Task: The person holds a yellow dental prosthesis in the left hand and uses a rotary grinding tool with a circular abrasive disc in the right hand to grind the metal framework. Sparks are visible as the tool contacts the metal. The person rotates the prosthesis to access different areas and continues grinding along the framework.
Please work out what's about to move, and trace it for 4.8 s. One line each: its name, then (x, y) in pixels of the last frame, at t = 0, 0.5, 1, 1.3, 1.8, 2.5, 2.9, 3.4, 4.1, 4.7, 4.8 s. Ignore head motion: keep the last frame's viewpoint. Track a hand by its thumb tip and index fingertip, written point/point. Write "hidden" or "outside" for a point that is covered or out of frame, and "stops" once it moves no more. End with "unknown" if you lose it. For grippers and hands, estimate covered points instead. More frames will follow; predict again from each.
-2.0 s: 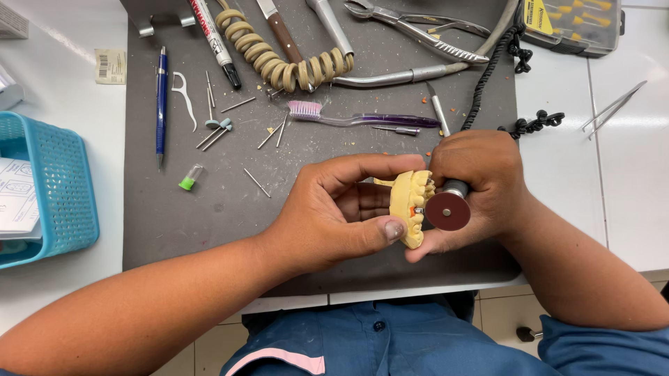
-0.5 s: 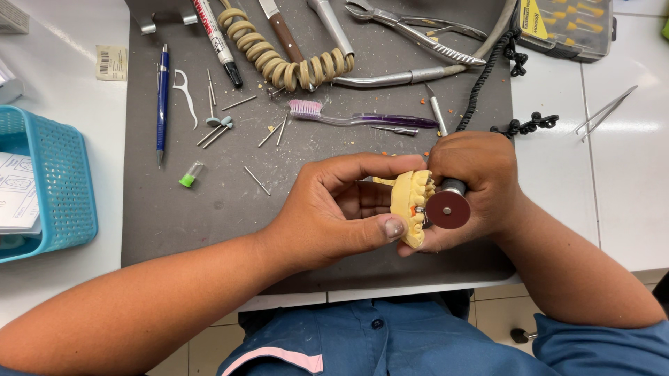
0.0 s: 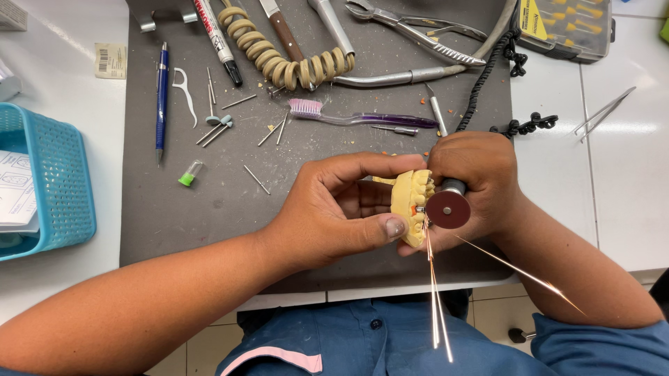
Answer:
right hand: (403, 249)/(448, 195) (401, 245)/(444, 194) (397, 246)/(439, 195) (399, 240)/(441, 193) (398, 247)/(440, 196) (395, 242)/(433, 195) (395, 246)/(438, 197) (394, 245)/(434, 196) (393, 239)/(436, 196) (392, 244)/(436, 195) (393, 247)/(437, 196)

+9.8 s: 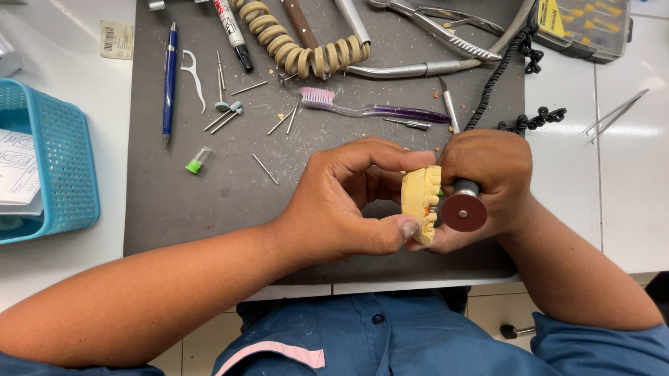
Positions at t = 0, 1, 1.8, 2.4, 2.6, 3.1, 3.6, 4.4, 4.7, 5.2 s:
left hand: (411, 224)/(428, 164) (409, 223)/(427, 165) (409, 224)/(429, 165) (410, 223)/(426, 164) (410, 222)/(426, 167) (411, 222)/(425, 164) (406, 220)/(416, 172) (411, 222)/(428, 164) stops

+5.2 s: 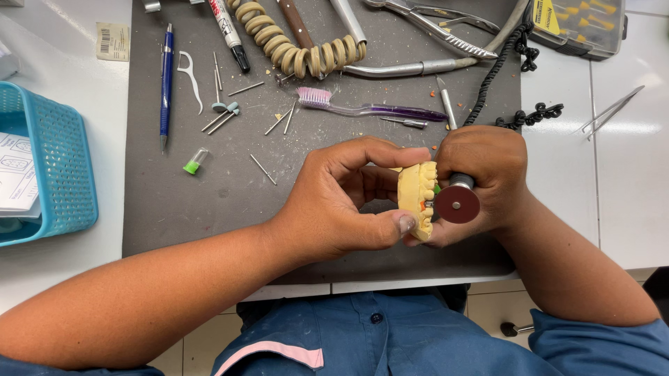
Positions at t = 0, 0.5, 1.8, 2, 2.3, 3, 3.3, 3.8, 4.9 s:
yellow dental model with metal framework: (416, 198) (417, 198) (406, 171) (409, 169) (422, 173) (430, 175) (426, 178) (421, 172) (419, 162)
rotary grinding handpiece with abrasive disc: (461, 182) (462, 182) (483, 164) (501, 130) (530, 117) (542, 87) (538, 86) (526, 91) (497, 98)
left hand: (406, 220)/(423, 162) (406, 219)/(424, 163) (395, 186)/(400, 135) (395, 186)/(401, 137) (408, 193)/(413, 135) (413, 194)/(420, 129) (411, 196)/(414, 133) (408, 188)/(413, 125) (395, 161)/(409, 121)
right hand: (406, 228)/(451, 187) (406, 231)/(453, 188) (426, 213)/(471, 166) (454, 160)/(490, 154) (483, 134)/(519, 150) (519, 101)/(529, 111) (514, 103)/(524, 117) (501, 106)/(512, 119) (471, 112)/(493, 113)

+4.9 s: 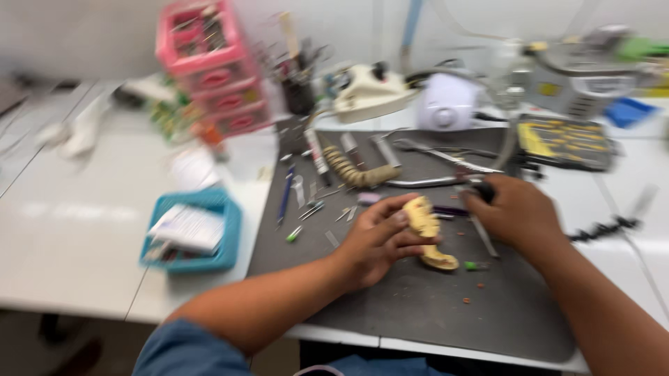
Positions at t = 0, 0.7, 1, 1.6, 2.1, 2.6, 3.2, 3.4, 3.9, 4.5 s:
rotary grinding handpiece with abrasive disc: (482, 189) (472, 196) (463, 213) (473, 208) (473, 211) (471, 224) (466, 230) stops
left hand: (403, 214)/(416, 198) (404, 212)/(413, 193) (423, 241)/(413, 205) (419, 225)/(415, 200) (422, 229)/(405, 210) (425, 246)/(405, 219) stops
right hand: (464, 197)/(486, 200) (457, 201)/(471, 198) (440, 241)/(461, 218) (442, 240)/(470, 213) (442, 241)/(469, 218) (441, 247)/(468, 228) (442, 250)/(470, 233) (442, 250)/(470, 235) (439, 249)/(464, 236) (437, 252)/(464, 237)

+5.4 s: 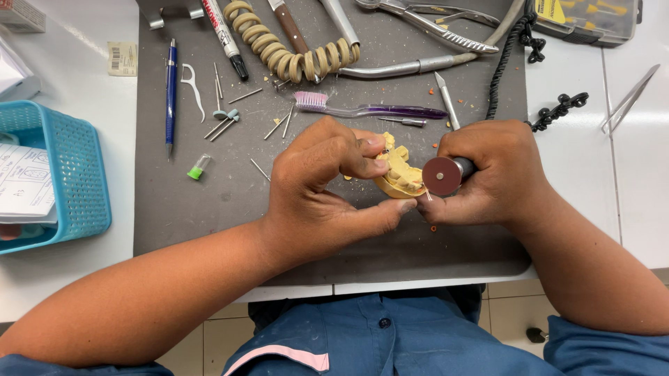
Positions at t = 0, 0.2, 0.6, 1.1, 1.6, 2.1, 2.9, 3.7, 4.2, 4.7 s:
yellow dental model with metal framework: (399, 170) (400, 170) (399, 169) (390, 153) (383, 165) (381, 164) (380, 171) (376, 162) (404, 163) (416, 169)
rotary grinding handpiece with abrasive disc: (461, 168) (461, 167) (460, 167) (534, 97) outside outside outside outside (470, 156) (472, 167)
left hand: (402, 206)/(375, 175) (401, 205)/(372, 174) (402, 204)/(372, 175) (394, 182)/(355, 153) (391, 193)/(343, 170) (388, 193)/(351, 168) (388, 201)/(353, 173) (384, 187)/(352, 139) (407, 196)/(378, 158) (412, 211)/(394, 166)
right hand: (417, 202)/(451, 177) (417, 201)/(451, 178) (415, 199)/(451, 176) (474, 122)/(516, 125) outside outside outside outside/(512, 27) (415, 199)/(462, 166) (427, 201)/(468, 173)

